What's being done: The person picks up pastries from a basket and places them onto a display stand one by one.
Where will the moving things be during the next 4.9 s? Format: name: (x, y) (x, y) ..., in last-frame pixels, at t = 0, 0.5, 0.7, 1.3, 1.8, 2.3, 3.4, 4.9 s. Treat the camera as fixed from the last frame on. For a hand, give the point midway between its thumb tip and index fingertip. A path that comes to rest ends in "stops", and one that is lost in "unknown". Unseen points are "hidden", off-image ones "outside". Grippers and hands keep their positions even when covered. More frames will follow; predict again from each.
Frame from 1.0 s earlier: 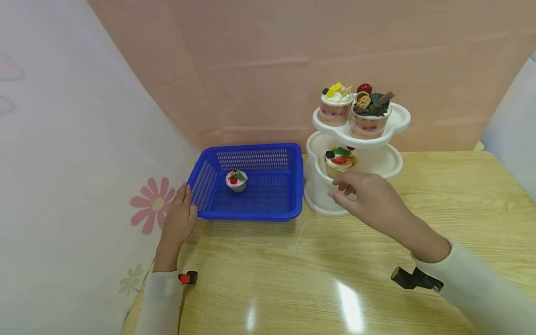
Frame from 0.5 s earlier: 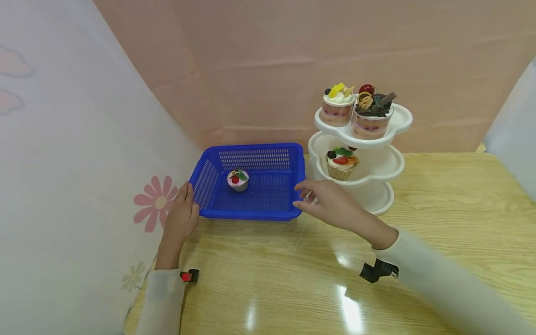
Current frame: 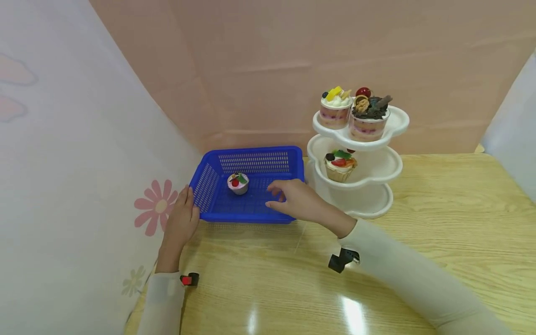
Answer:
right hand: (270, 200) (250, 193) (248, 189) (244, 175) (245, 175) (242, 179) (242, 186) (241, 177)

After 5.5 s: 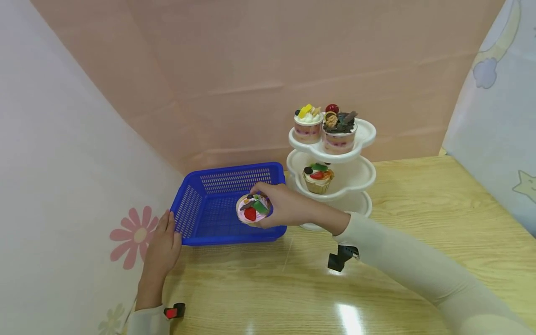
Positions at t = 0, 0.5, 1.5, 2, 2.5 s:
pink frosted cupcake with strawberry and green leaf: (254, 209) (287, 217) (367, 181) (368, 169) (362, 168)
right hand: (256, 213) (290, 222) (369, 184) (370, 169) (367, 169)

